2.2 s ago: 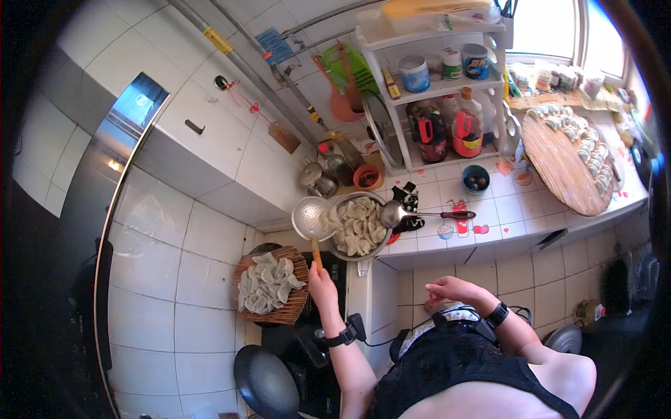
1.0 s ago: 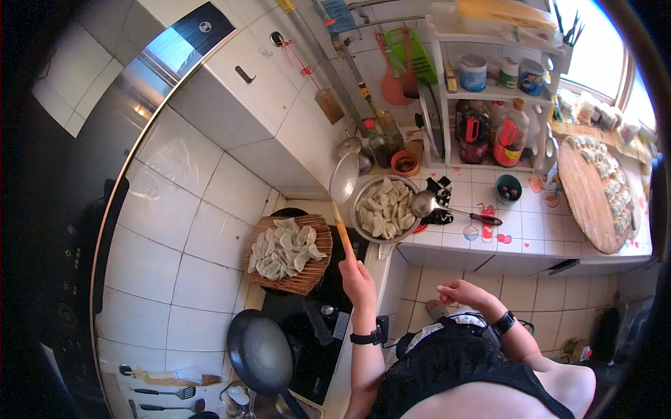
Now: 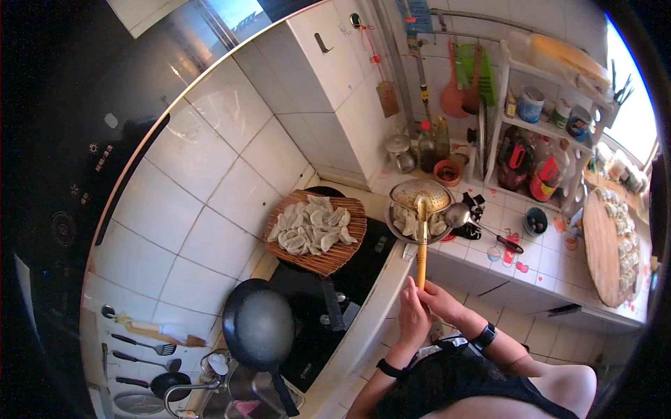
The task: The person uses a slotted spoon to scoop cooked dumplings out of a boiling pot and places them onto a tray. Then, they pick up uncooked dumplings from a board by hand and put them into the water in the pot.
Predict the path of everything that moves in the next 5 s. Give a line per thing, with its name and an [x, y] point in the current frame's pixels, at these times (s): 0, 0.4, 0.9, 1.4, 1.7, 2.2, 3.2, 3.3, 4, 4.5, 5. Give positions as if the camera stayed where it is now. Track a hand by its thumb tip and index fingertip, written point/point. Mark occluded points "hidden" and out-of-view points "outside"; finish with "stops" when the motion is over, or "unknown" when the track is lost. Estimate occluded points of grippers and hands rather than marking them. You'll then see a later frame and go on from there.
metal slotted spoon with wooden handle: [423, 215] [442, 211] [482, 207] [477, 215] [472, 223] [475, 221] stops
left hand: [425, 298]/[406, 277] [402, 312]/[399, 295] [402, 312]/[405, 301] [411, 300]/[414, 290] [417, 299]/[421, 290] [420, 304]/[424, 293] [433, 311]/[439, 302] [432, 313]/[438, 304] [463, 344]/[469, 339] [488, 317]/[494, 310] [605, 264]/[610, 252]
right hand: [415, 286]/[408, 289] [473, 259]/[482, 252] [515, 251]/[521, 247] [515, 254]/[520, 246] [514, 250]/[517, 241] [520, 237]/[524, 232] [411, 342]/[397, 345] [410, 344]/[396, 348] [448, 354]/[438, 354] [500, 327]/[490, 333] [616, 287]/[624, 284]

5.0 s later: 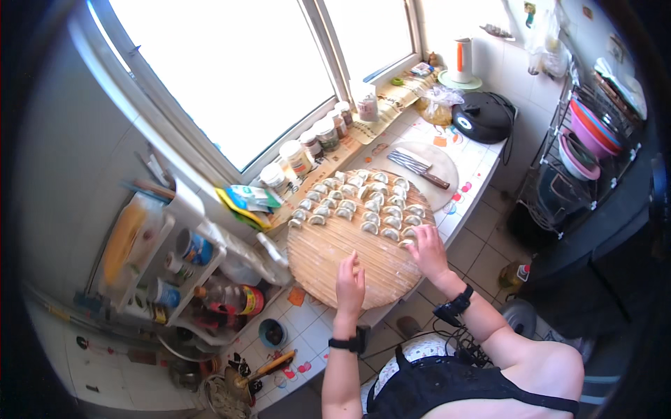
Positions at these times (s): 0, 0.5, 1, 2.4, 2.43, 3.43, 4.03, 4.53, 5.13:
handful of raw dumplings: [369, 227] [373, 224] [375, 233] [375, 259] [376, 259] [349, 273] [346, 293] [275, 385] hidden
pair of raw dumplings: [390, 227] [390, 227] [390, 227] [397, 240] [395, 241] hidden hidden hidden hidden
few raw dumplings: [395, 202] [395, 202] [395, 202] [395, 202] [395, 202] [394, 209] [391, 239] [323, 315] hidden
left hand: [362, 271]/[355, 255] [380, 236]/[368, 211] [379, 243]/[370, 230] [353, 251]/[371, 241] [354, 251]/[372, 242] [325, 274]/[340, 260] [323, 299]/[333, 282] [260, 391]/[253, 373] unknown
right hand: [408, 248]/[414, 232] [400, 251]/[407, 228] [403, 257]/[408, 244] [398, 237]/[403, 221] [394, 239]/[399, 222] [383, 239]/[387, 208] [391, 244]/[392, 229] [310, 321]/[310, 319] unknown

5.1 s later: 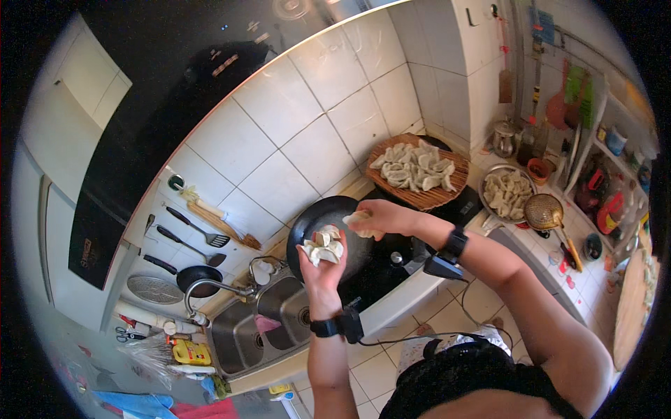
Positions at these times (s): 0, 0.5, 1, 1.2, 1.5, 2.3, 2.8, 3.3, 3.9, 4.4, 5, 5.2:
handful of raw dumplings: [323, 246] [330, 266] [340, 265] hidden hidden hidden hidden hidden hidden hidden hidden hidden
few raw dumplings: [359, 219] [343, 245] hidden hidden hidden hidden hidden hidden hidden hidden hidden hidden
left hand: [298, 245]/[315, 233] [319, 253]/[328, 255] [264, 266]/[254, 251] [257, 306]/[242, 287] [291, 297]/[285, 281] [608, 309]/[615, 307] unknown
right hand: [351, 227]/[358, 226] [349, 251]/[349, 244] [347, 230]/[346, 225] [343, 246]/[342, 243] [341, 253]/[335, 244] unknown

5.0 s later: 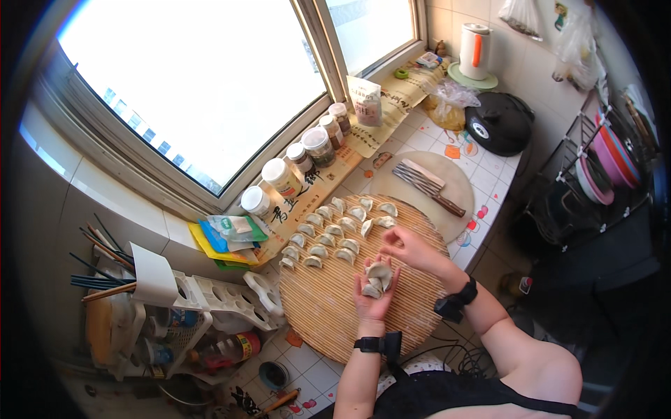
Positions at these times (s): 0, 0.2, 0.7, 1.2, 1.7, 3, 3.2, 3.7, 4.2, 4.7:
handful of raw dumplings: [377, 279] [372, 284] [363, 286] [359, 298] [350, 311] outside hidden hidden hidden hidden
raw dumpling: [388, 209] [389, 208] [378, 247] hidden hidden hidden hidden hidden hidden hidden
few raw dumplings: [366, 227] [366, 227] [366, 227] [365, 223] [360, 228] outside hidden hidden outside hidden
left hand: [357, 275]/[368, 261] [352, 279]/[363, 265] [346, 284]/[355, 266] [338, 301]/[348, 281] [331, 313]/[338, 294] outside unknown
right hand: [385, 247]/[389, 231] [383, 222]/[389, 200] [378, 254]/[376, 235] [371, 237]/[352, 210] [369, 242]/[350, 223] outside unknown

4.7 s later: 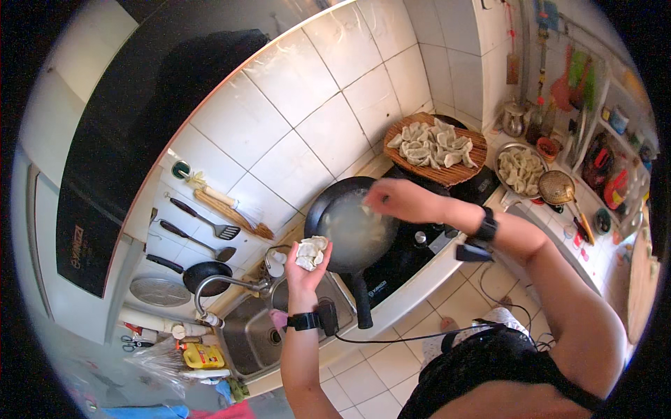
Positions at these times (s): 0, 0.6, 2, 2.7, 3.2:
handful of raw dumplings: [311, 252] [335, 250] hidden hidden hidden
left hand: [293, 241]/[309, 236] [331, 238]/[333, 237] [566, 201]/[565, 183] [632, 239]/[637, 228] [642, 250]/[639, 251]
right hand: [375, 212]/[371, 204] [471, 254]/[467, 252] [628, 283]/[627, 280] unknown

